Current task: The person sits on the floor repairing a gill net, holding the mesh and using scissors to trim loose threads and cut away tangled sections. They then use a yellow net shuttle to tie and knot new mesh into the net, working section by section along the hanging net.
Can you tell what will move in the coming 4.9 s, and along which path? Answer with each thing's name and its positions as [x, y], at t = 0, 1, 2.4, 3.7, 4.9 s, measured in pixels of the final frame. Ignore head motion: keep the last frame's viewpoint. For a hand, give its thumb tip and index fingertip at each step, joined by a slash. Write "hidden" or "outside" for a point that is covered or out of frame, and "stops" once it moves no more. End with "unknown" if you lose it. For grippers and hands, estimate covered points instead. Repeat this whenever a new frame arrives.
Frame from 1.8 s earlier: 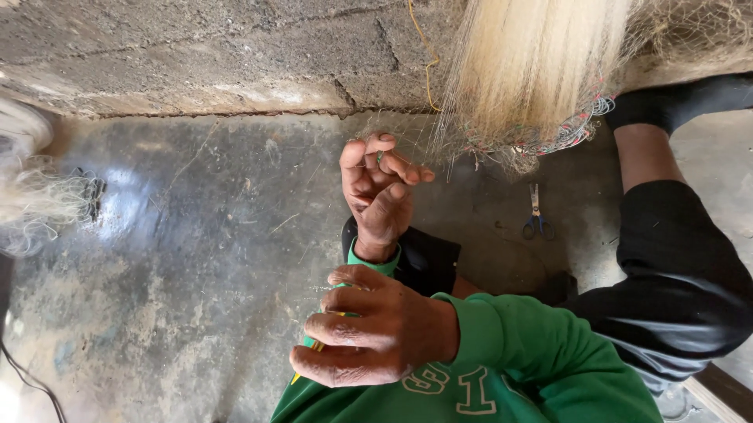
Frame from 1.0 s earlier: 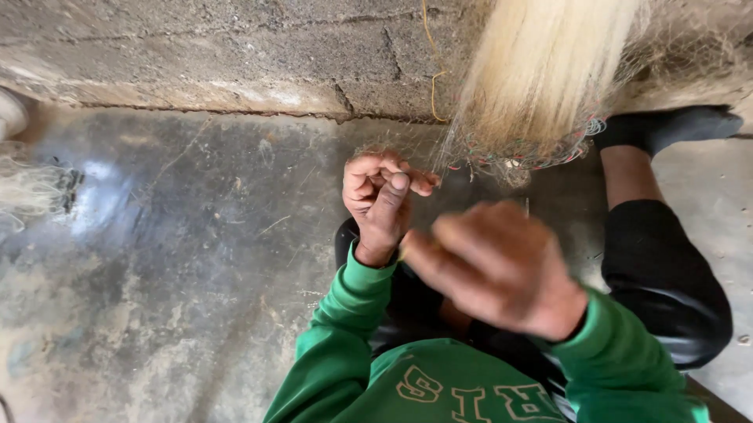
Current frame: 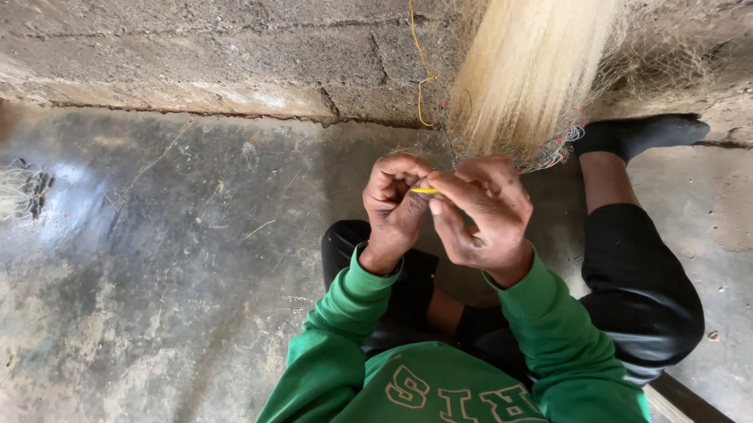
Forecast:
yellow net shuttle: [433, 190] [522, 314] [413, 188] [404, 202] [284, 396]
cream-colored gill net: [532, 80] [524, 85] [518, 53] [499, 70] [534, 91]
left hand: [427, 183]/[418, 167] [411, 176]/[375, 130] [417, 214]/[355, 139] [364, 206]/[360, 156] [391, 189]/[396, 165]
right hand: [439, 191]/[431, 182] [512, 313]/[496, 314] [415, 196]/[413, 170] [409, 196]/[404, 200] [297, 376]/[280, 379]

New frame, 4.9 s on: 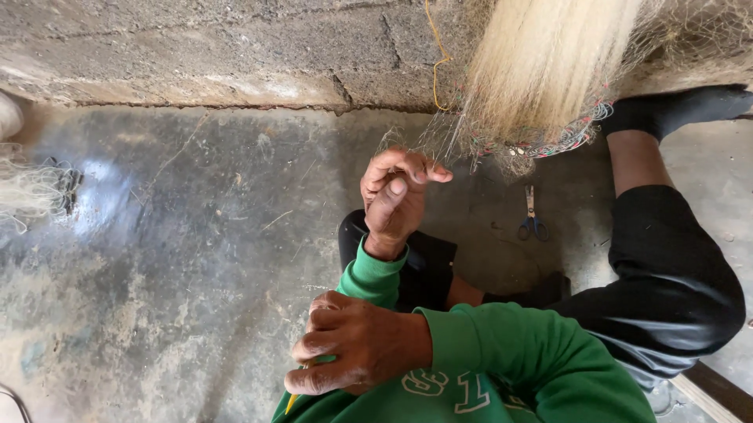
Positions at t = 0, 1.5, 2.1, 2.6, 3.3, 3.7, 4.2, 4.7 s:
yellow net shuttle: [294, 397] [385, 367] [563, 170] [571, 177] [441, 299] [275, 277] [264, 269] [251, 278]
cream-colored gill net: [551, 75] [542, 57] [520, 62] [521, 62] [516, 71] [523, 88] [524, 85] [511, 88]
left hand: [399, 184]/[403, 159] [482, 178]/[475, 164] [492, 180]/[484, 171] [511, 192]/[497, 165] [514, 187]/[512, 184] [536, 230]/[528, 197] [563, 228]/[549, 194] [547, 229]/[545, 195]
right hand: [306, 378]/[290, 380] [405, 352]/[377, 349] [524, 178]/[538, 185] [538, 185]/[545, 187] [413, 316]/[428, 267] [270, 287]/[284, 263] [262, 280]/[276, 259] [248, 289]/[261, 267]

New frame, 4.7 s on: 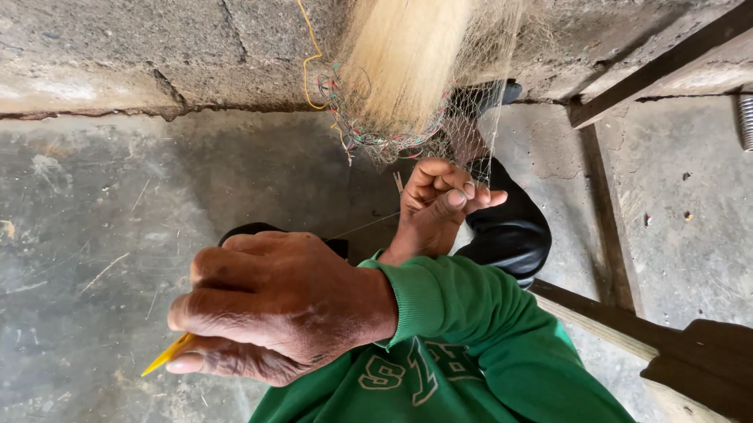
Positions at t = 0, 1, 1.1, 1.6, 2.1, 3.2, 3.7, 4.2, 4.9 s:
yellow net shuttle: [174, 349] [142, 382] [155, 397] outside outside [418, 178] [417, 167] [430, 135] [589, 84]
cream-colored gill net: [406, 73] [411, 78] [409, 78] [399, 72] [373, 83] [432, 60] [426, 52] [428, 49] [437, 53]
left hand: [458, 199]/[451, 170] [462, 223]/[445, 183] [455, 215]/[442, 182] [415, 202]/[404, 168] [387, 219]/[368, 188] [352, 161]/[370, 176] [377, 152]/[392, 166] [415, 140]/[418, 160] [410, 129]/[409, 149]
right hand: [177, 366]/[182, 329] [151, 398]/[165, 357] [163, 408]/[179, 374] outside outside [437, 173]/[427, 174] [425, 163]/[422, 163] [434, 134]/[431, 130] [557, 95]/[553, 92]

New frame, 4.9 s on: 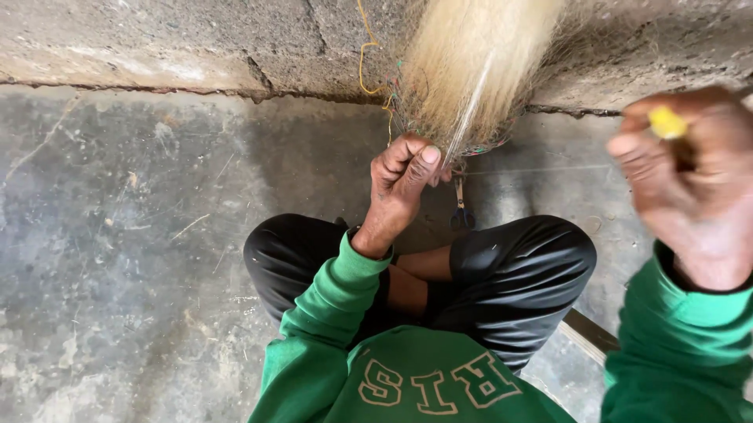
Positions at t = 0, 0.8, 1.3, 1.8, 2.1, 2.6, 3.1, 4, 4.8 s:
yellow net shuttle: [667, 122] [435, 269] [451, 243] [446, 253] [430, 285] [440, 299] [459, 217] [497, 250] [506, 251]
cream-colored gill net: [473, 73] [474, 65] [459, 81] [476, 80] [483, 78] [467, 71] [471, 69] [472, 82] [457, 90]
left hand: [432, 152]/[432, 171] [358, 239]/[371, 206] unknown
right hand: [617, 132]/[619, 126] [432, 264]/[411, 247] [443, 235]/[429, 225] [436, 244]/[421, 234] [415, 275]/[397, 270] [414, 300]/[396, 288] [445, 220]/[420, 210] [464, 253]/[458, 254] [473, 240]/[471, 239]

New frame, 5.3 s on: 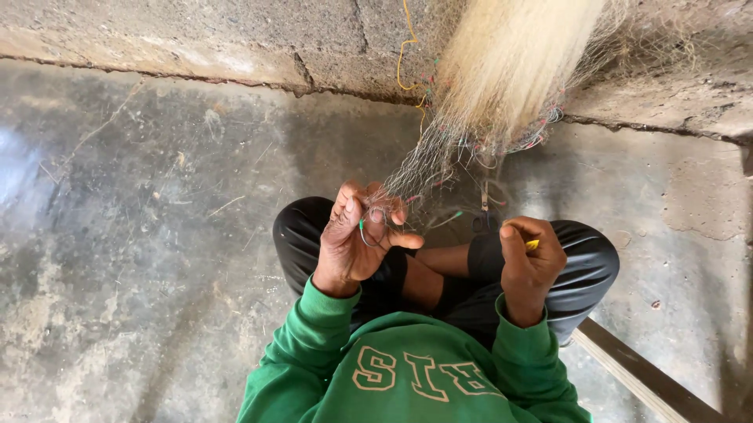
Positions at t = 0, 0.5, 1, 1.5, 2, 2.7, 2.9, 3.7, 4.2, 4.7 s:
yellow net shuttle: [532, 244] [505, 247] [478, 233] [472, 243] [482, 244] [480, 266] [437, 322] [322, 240] [344, 224] [308, 236]
cream-colored gill net: [512, 78] [511, 73] [505, 80] [504, 81] [505, 79] [489, 82] [484, 86] [492, 84] [471, 121] [491, 69]
left hand: [356, 200]/[363, 208] [358, 205]/[368, 211] [340, 186]/[354, 187] [415, 204]/[455, 214] [405, 172]/[421, 175] [356, 186]/[367, 186] [349, 200]/[358, 194] [326, 254]/[370, 221] [304, 203]/[337, 173] [251, 213]/[280, 172]
right hand: [505, 223]/[508, 222] [469, 228]/[476, 197] [437, 220]/[435, 214] [440, 225]/[439, 222] [448, 226]/[446, 223] [465, 275]/[461, 241] [436, 331]/[422, 307] [346, 256]/[336, 228] [509, 189]/[507, 190] [482, 211]/[485, 219]

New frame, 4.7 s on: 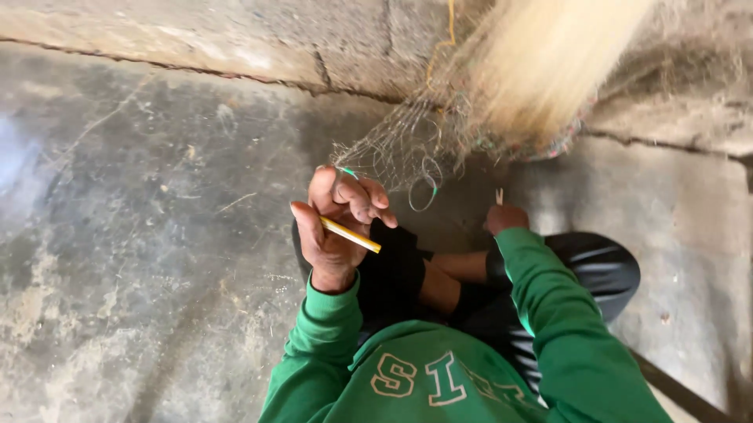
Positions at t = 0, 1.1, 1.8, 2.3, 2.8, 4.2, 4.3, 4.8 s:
yellow net shuttle: [346, 233] [349, 234] [341, 235] [360, 250] [380, 238] [384, 228] [386, 231] [375, 230]
blue-handled scissors: [500, 202] [494, 202] [467, 254] [484, 219] [457, 252] [443, 270] [407, 232] hidden
cream-colored gill net: [541, 76] [552, 59] [544, 68] [525, 72] [534, 80] [521, 84] stops
left hand: [290, 208]/[324, 168] [306, 198]/[334, 172] [298, 195]/[327, 170] [326, 216]/[374, 198] [368, 213]/[404, 195] [372, 222]/[392, 202] [371, 220]/[396, 202] [355, 210]/[379, 193]
right hand: [491, 218]/[494, 226] [493, 216]/[500, 216] [490, 299]/[469, 267] [535, 296]/[521, 243] [451, 317]/[432, 264] [447, 327]/[452, 293] [466, 300]/[466, 262] [473, 261]/[463, 224]

